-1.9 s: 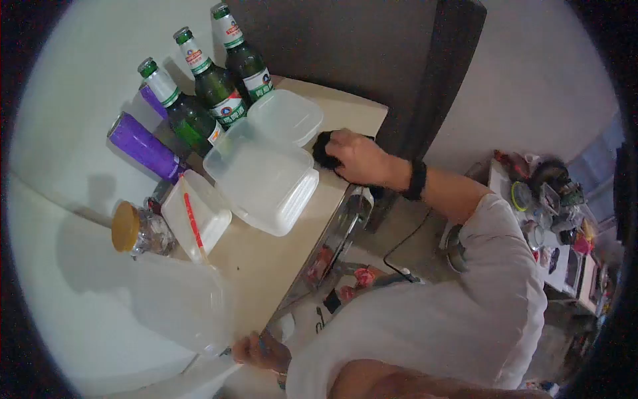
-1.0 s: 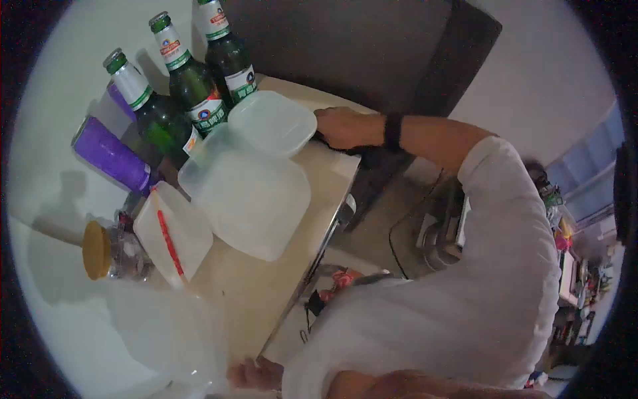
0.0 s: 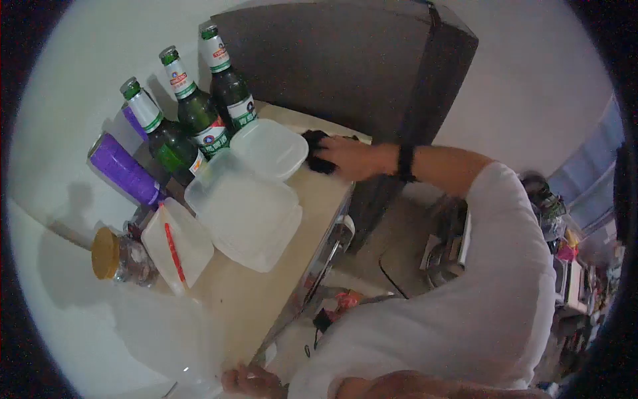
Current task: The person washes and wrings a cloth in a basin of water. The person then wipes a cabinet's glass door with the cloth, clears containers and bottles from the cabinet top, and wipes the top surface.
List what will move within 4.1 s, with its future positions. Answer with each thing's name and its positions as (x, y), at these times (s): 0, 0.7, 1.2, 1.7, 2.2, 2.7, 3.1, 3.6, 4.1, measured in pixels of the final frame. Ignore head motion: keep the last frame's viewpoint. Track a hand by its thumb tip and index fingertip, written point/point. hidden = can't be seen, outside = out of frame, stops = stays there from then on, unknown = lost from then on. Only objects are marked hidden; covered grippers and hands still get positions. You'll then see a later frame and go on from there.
black cloth: (317, 152) (323, 141) (327, 134) (324, 135) (313, 170) (331, 147) (312, 196) (350, 136) (344, 141)
right hand: (338, 173)/(319, 152) (260, 128)/(258, 123) (339, 150)/(331, 137) (344, 145)/(332, 140) (327, 191)/(311, 180) (352, 161)/(335, 148) (337, 217)/(322, 207) (367, 148)/(355, 135) (365, 156)/(348, 141)

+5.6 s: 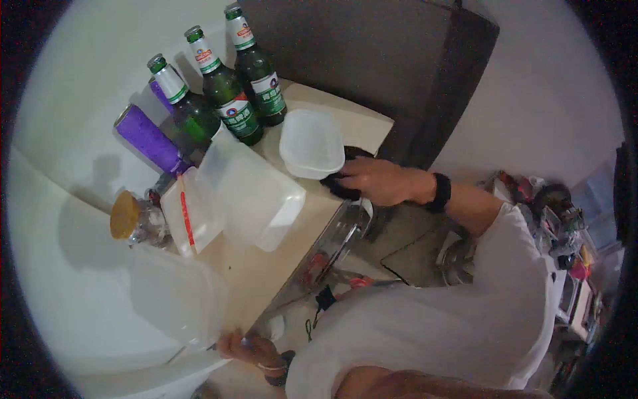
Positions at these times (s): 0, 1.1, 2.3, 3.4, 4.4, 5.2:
black cloth: (345, 176) (335, 170) (333, 172) (328, 173) (335, 169) (322, 170)
small white foam box: (312, 143) (318, 107) stops
round clear plastic bowl: hidden (281, 156) hidden (285, 127) (309, 93) (314, 83)
left hand: (244, 336)/(236, 330) (368, 219)/(361, 169) (300, 155)/(293, 140) (302, 165)/(288, 145) (317, 116)/(311, 86) (366, 296)/(366, 238)
right hand: (364, 190)/(338, 180) (358, 179)/(329, 158) (348, 192)/(331, 171) (349, 191)/(331, 170) (348, 192)/(334, 169) (337, 183)/(322, 168)

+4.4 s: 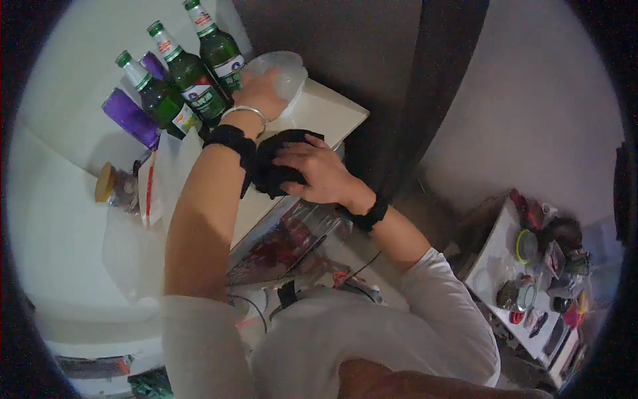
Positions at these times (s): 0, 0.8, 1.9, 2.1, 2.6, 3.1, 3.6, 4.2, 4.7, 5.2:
black cloth: (283, 160) (269, 159) (256, 144) (254, 123) (244, 147) (257, 153) stops
green beer bottle: (219, 51) (219, 51) (219, 51) (219, 51) (219, 51) (218, 57) (216, 29) (211, 33) (161, 44) (161, 44)
green beer bottle: (189, 77) (189, 77) (189, 77) (189, 77) (189, 77) (189, 77) (189, 77) (189, 77) (189, 77) (199, 68)
left hand: (275, 101)/(276, 69) (249, 304)/(243, 245) (213, 294)/(204, 286) (214, 296)/(204, 287) (215, 296)/(206, 288) (212, 292)/(205, 285) stops
right hand: (290, 187)/(279, 160) (279, 176)/(268, 157) (255, 169)/(243, 149) (250, 134)/(245, 123) (246, 173)/(235, 157) (188, 23)/(203, 17) outside (211, 3)/(224, 1) outside (168, 32)/(171, 17)

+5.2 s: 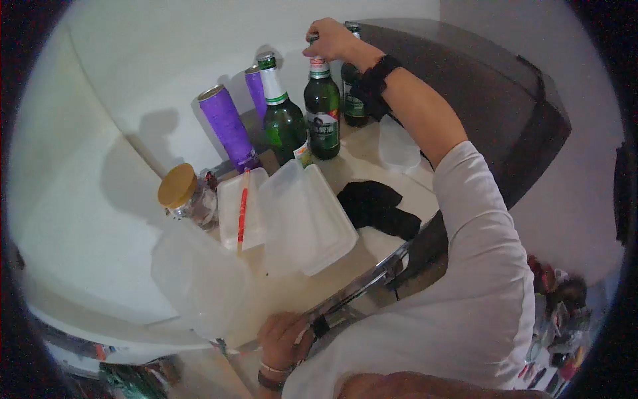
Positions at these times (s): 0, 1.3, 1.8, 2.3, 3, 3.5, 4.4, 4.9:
black cloth: (375, 207) (375, 207) (375, 207) (375, 207) (359, 189) (348, 135) (321, 165) (324, 175)
green beer bottle: (284, 121) (284, 121) (300, 105) (304, 100) stops
left hand: (307, 329)/(306, 321) (310, 330)/(308, 323) (307, 329)/(305, 323) (310, 329)/(307, 321) (309, 329)/(307, 323) (309, 330)/(308, 324) (314, 332)/(311, 323) (312, 307)/(292, 286)
right hand: (304, 53)/(307, 39) (263, 91)/(273, 66) (277, 60)/(292, 54) (285, 61)/(303, 64) (360, 215)/(344, 199) (343, 158)/(342, 154) (312, 186)/(311, 180) (328, 195)/(320, 189)

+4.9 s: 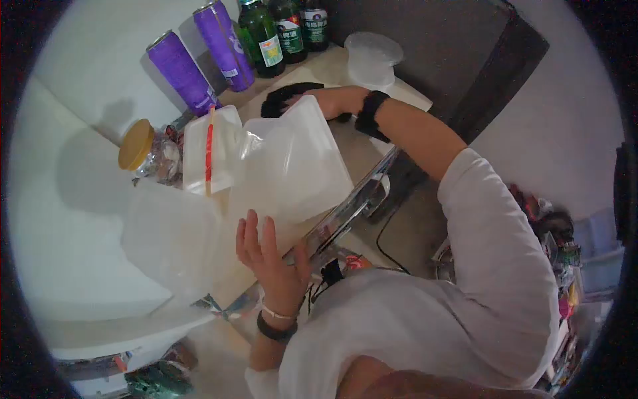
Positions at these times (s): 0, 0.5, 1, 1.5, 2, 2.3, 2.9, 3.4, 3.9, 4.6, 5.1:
black cloth: (289, 100) (352, 111) (265, 97) (325, 92) (344, 125) (349, 133) (329, 119) (315, 64) (329, 109) (336, 123) (342, 112)
large white foam box: (304, 160) (317, 157) (305, 148) (364, 171) (302, 147) (276, 153) (256, 170) (264, 171) (270, 176) (270, 165) (263, 166)
clear rectangular plastic container: (274, 175) (288, 143) (234, 153) (290, 152) (241, 155) (226, 149) (214, 149) (213, 151) (217, 149) (218, 149) (212, 149)
left hand: (298, 240)/(270, 218) (334, 217)/(327, 183) (305, 210)/(289, 179) (358, 224)/(343, 192) (319, 212)/(283, 187) (303, 212)/(257, 192) (291, 224)/(278, 219) (294, 224)/(289, 214) (298, 230)/(298, 220) (293, 217)/(283, 213) (292, 218)/(290, 217)
right hand: (296, 120)/(286, 116) (312, 124)/(306, 113) (272, 118)/(250, 111) (323, 134)/(295, 123) (330, 173)/(306, 154) (367, 155)/(351, 138) (346, 143)/(332, 124) (307, 88)/(310, 85) (331, 142)/(331, 130) (320, 118)/(311, 109) (338, 153)/(322, 128)

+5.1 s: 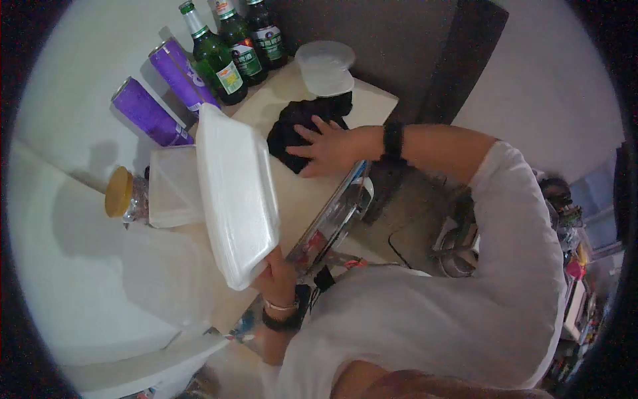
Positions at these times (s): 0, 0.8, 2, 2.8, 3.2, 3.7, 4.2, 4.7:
black cloth: (304, 128) (253, 123) (315, 124) (366, 92) (368, 94) (374, 94) (395, 112) (395, 112)
large white foam box: (237, 195) (207, 203) (215, 198) (285, 151) (298, 113) (297, 115) (317, 130) (318, 85)
clear rectangular plastic container: (183, 190) (165, 200) (170, 190) (234, 159) (229, 132) (234, 136) (224, 139) (237, 123)
left hand: (268, 243)/(266, 242) (254, 254)/(265, 256) (254, 250)/(266, 261) (284, 208)/(251, 192) (292, 151)/(268, 125) (289, 175)/(269, 134) (249, 167)/(234, 139) (247, 149)/(244, 124)
right hand: (306, 169)/(287, 147) (240, 173)/(239, 157) (320, 170)/(304, 153) (363, 125)/(360, 105) (362, 131)/(359, 106) (362, 131)/(360, 105) (345, 163)/(335, 113) (365, 97)/(360, 74)

